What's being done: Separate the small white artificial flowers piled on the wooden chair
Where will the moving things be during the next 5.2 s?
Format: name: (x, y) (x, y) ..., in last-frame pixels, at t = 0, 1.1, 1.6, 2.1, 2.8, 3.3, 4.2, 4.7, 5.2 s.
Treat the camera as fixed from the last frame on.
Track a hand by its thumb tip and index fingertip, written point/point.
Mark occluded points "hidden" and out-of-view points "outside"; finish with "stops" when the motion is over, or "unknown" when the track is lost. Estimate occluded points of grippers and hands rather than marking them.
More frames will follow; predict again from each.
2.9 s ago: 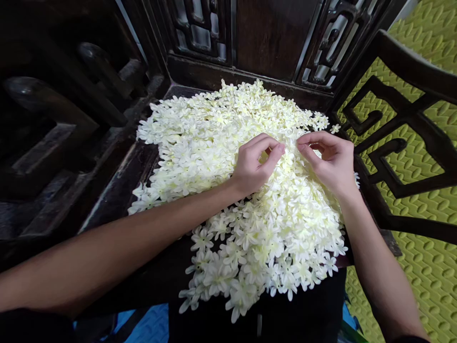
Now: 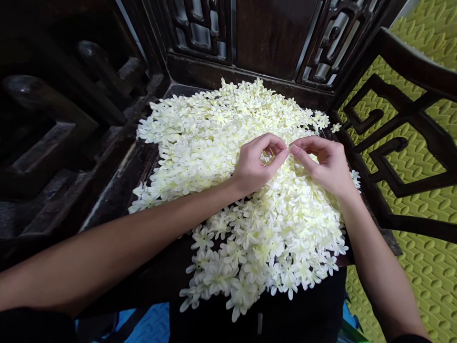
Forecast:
small white artificial flower: (288, 150) (288, 150) (288, 150) (287, 150) (287, 150) (286, 148) (297, 146) (318, 131) (311, 126)
left hand: (288, 154)/(287, 151) (288, 155)/(287, 152) (287, 155)/(288, 153) (288, 155)/(288, 154) (287, 155)/(288, 153) (285, 148)/(286, 146) (282, 143)/(281, 147) (280, 145)/(280, 147) (284, 149)/(282, 151)
right hand: (290, 153)/(289, 150) (290, 154)/(286, 152) (292, 152)/(287, 153) (291, 152)/(285, 153) (291, 151)/(287, 153) (292, 151)/(287, 150) (300, 143)/(301, 136) (321, 128)/(322, 126) (312, 130)/(309, 122)

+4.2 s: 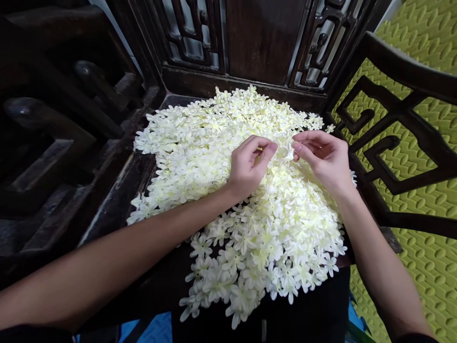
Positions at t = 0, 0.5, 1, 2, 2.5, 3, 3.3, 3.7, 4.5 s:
small white artificial flower: (290, 150) (310, 134) (305, 128) hidden hidden hidden hidden hidden hidden
small white artificial flower: hidden hidden hidden (285, 136) (281, 145) (278, 140) (253, 138) (285, 140) (273, 147)
left hand: (276, 148)/(275, 152) (274, 150)/(274, 152) (278, 154)/(276, 155) (281, 157)/(278, 137) (277, 154)/(269, 143) (272, 146)/(263, 142) (273, 147)/(255, 122) (278, 152)/(276, 143) (275, 157)/(273, 158)
right hand: (293, 147)/(294, 140) (312, 132)/(313, 130) (306, 132)/(303, 125) (287, 138)/(296, 126) (288, 144)/(284, 139) (288, 151)/(285, 138) (288, 146)/(287, 139) (288, 145)/(284, 140) (280, 150)/(296, 168)

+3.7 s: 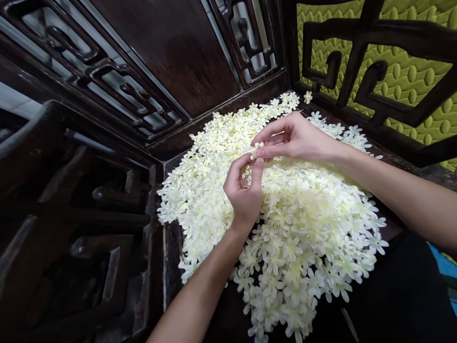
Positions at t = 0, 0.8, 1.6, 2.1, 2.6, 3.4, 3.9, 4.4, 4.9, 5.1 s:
small white artificial flower: (256, 151) (245, 169) (244, 169) (238, 166) (243, 166) (265, 172) (256, 161) (253, 163) (255, 160) (255, 157)
left hand: (259, 163)/(253, 155) (255, 174)/(257, 173) (267, 179)/(267, 175) (260, 177)/(261, 189) (264, 177)/(263, 188) (272, 175)/(271, 183) (264, 168)/(262, 166) (258, 171)/(248, 150) stops
right hand: (257, 158)/(255, 152) (245, 176)/(277, 175) (246, 172)/(275, 179) (241, 168)/(272, 184) (246, 173)/(277, 177) (254, 153)/(275, 174) (252, 161)/(262, 169) (260, 173)/(256, 157) (263, 170)/(259, 161) (264, 167)/(259, 160)

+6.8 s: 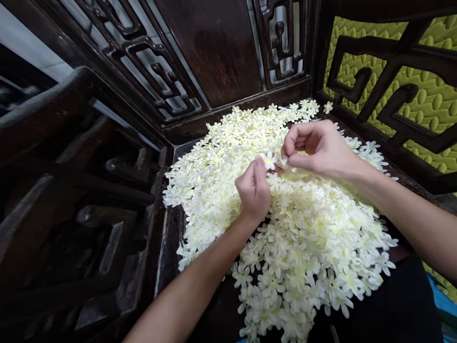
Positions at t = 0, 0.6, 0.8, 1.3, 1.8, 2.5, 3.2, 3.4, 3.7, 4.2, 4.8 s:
small white artificial flower: (276, 161) (284, 159) (282, 159) (271, 153) (274, 154) (275, 155) (275, 158) (275, 157) (277, 161) (276, 161) (273, 159)
left hand: (262, 160)/(269, 178) (263, 157)/(252, 152) (281, 164)/(272, 152) (272, 161)/(265, 149) (273, 162)/(269, 156) (280, 163)/(273, 160) (265, 160)/(269, 164) (265, 160)/(268, 165) (271, 159)/(275, 169) (274, 160)/(275, 171) (268, 159)/(271, 171)
right hand: (286, 163)/(289, 157) (289, 149)/(283, 157) (287, 151)/(278, 156) (277, 156)/(278, 146) (276, 157)/(278, 148) (278, 162)/(276, 153) (281, 160)/(278, 152) (282, 158)/(279, 152) (281, 163)/(277, 157) (280, 163)/(275, 159) (279, 159)/(276, 151)

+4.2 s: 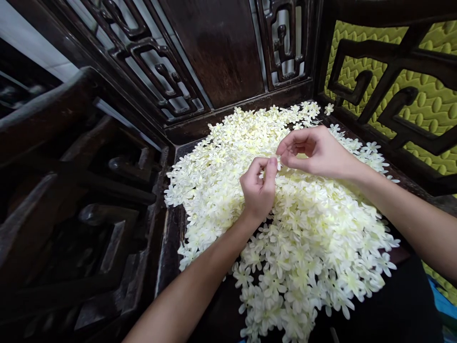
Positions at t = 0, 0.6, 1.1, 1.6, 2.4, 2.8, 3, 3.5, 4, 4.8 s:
right hand: (282, 164)/(277, 159) (281, 159)/(278, 152) (277, 162)/(277, 162) (275, 166)/(276, 167) (275, 167)/(279, 169) stops

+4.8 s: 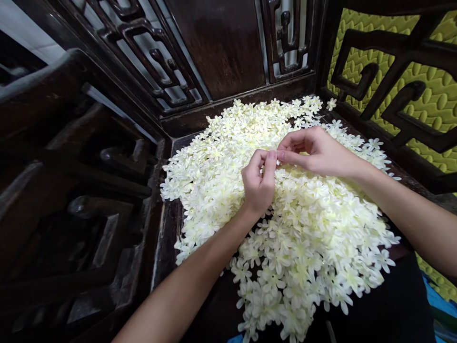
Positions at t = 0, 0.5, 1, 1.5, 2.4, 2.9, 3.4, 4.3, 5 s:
right hand: (274, 161)/(280, 164) (275, 160)/(280, 164) (276, 156)/(273, 147) (279, 157)/(276, 150) (276, 160)/(280, 164) (277, 155)/(280, 159) (278, 147)/(287, 164) (275, 155)/(279, 163) (274, 155)/(281, 164)

